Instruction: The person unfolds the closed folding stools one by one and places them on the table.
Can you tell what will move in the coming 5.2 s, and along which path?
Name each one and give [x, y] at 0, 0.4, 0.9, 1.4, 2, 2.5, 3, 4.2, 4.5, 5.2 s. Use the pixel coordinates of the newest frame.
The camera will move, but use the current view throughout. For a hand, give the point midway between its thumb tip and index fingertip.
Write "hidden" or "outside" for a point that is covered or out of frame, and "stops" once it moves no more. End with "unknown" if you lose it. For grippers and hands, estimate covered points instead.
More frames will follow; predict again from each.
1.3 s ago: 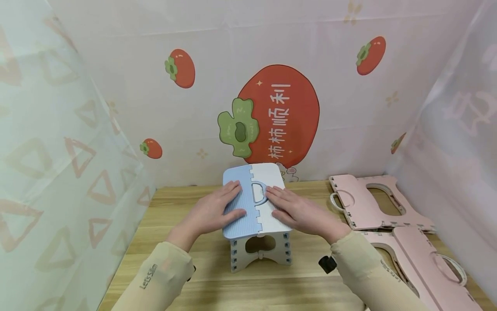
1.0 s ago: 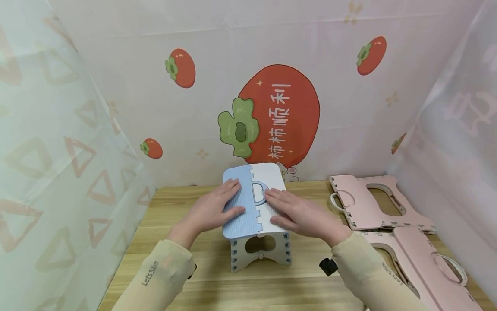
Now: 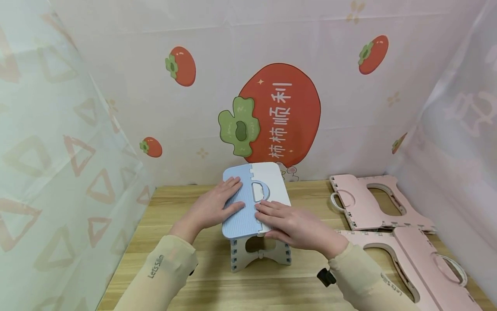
blue and white folding stool: [257, 215] [255, 215] [251, 215] [250, 214] [249, 213] [248, 212] [245, 211] [242, 207] [240, 206] [235, 205]
left hand: [239, 195] [234, 197] [227, 201] [225, 204] [227, 212] [229, 214] [231, 214] [242, 212] [242, 210] [240, 207]
right hand: [255, 228] [259, 227] [262, 224] [267, 218] [275, 212] [270, 216] [266, 221] [262, 216] [261, 213] [259, 210]

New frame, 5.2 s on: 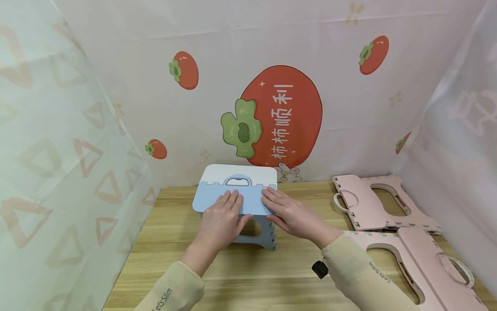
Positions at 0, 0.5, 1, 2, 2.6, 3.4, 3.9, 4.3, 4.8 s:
blue and white folding stool: [237, 205] [236, 204] [236, 204] [223, 201] [214, 199] [200, 195] [195, 194] [191, 194] [189, 193]
left hand: [242, 207] [242, 206] [242, 206] [228, 203] [218, 200] [204, 196] [197, 194] [194, 193] [191, 192]
right hand: [261, 210] [260, 209] [260, 209] [266, 212] [270, 219] [290, 223] [305, 225] [326, 227] [345, 237]

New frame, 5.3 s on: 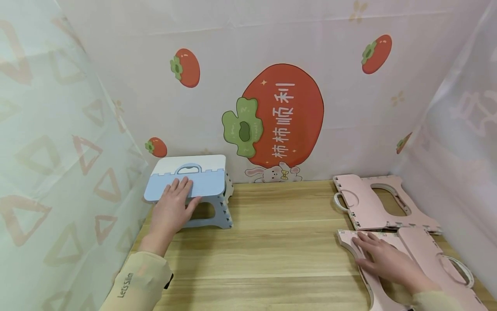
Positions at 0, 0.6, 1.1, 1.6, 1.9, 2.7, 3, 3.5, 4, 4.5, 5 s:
pink folding stool: [416, 272] [416, 272] [413, 273] [404, 273] [400, 273] [384, 276] [379, 276] [369, 275] [363, 275] [361, 275] [358, 275]
right hand: [351, 251] [351, 254] [349, 257] [343, 259] [339, 260] [325, 262] [321, 261] [313, 261] [306, 264] unknown

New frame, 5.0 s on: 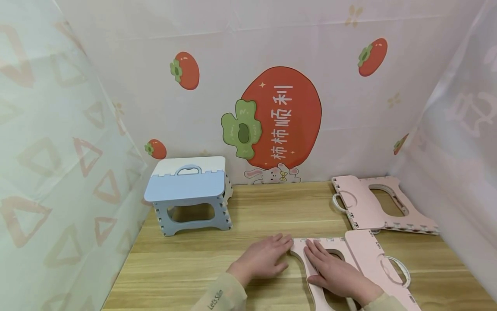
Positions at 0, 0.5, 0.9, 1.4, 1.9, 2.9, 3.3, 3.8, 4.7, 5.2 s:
pink folding stool: [356, 274] [355, 274] [352, 273] [352, 273] [344, 274] [324, 271] [319, 270] [315, 269] [313, 270] [310, 267]
left hand: [288, 254] [288, 256] [288, 258] [288, 258] [282, 256] [270, 251] [266, 250] [263, 249] stops
right hand: [302, 265] [300, 266] [299, 266] [305, 264] [328, 256] [350, 257] [351, 261] [346, 261] [345, 255] [351, 251]

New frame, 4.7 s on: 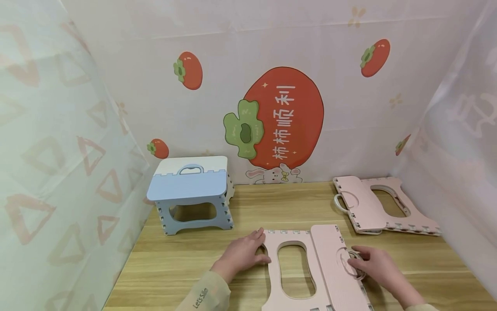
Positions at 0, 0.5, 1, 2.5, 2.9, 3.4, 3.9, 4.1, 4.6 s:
pink folding stool: [315, 270] [312, 267] [309, 263] [305, 250] [304, 247] [302, 246] [301, 245] [301, 244] [301, 237]
left hand: [265, 249] [263, 246] [261, 242] [258, 237] [261, 239] [279, 261] [288, 295] [286, 293] [280, 283]
right hand: [346, 255] [352, 251] [351, 242] [346, 220] [341, 214] [336, 210] stops

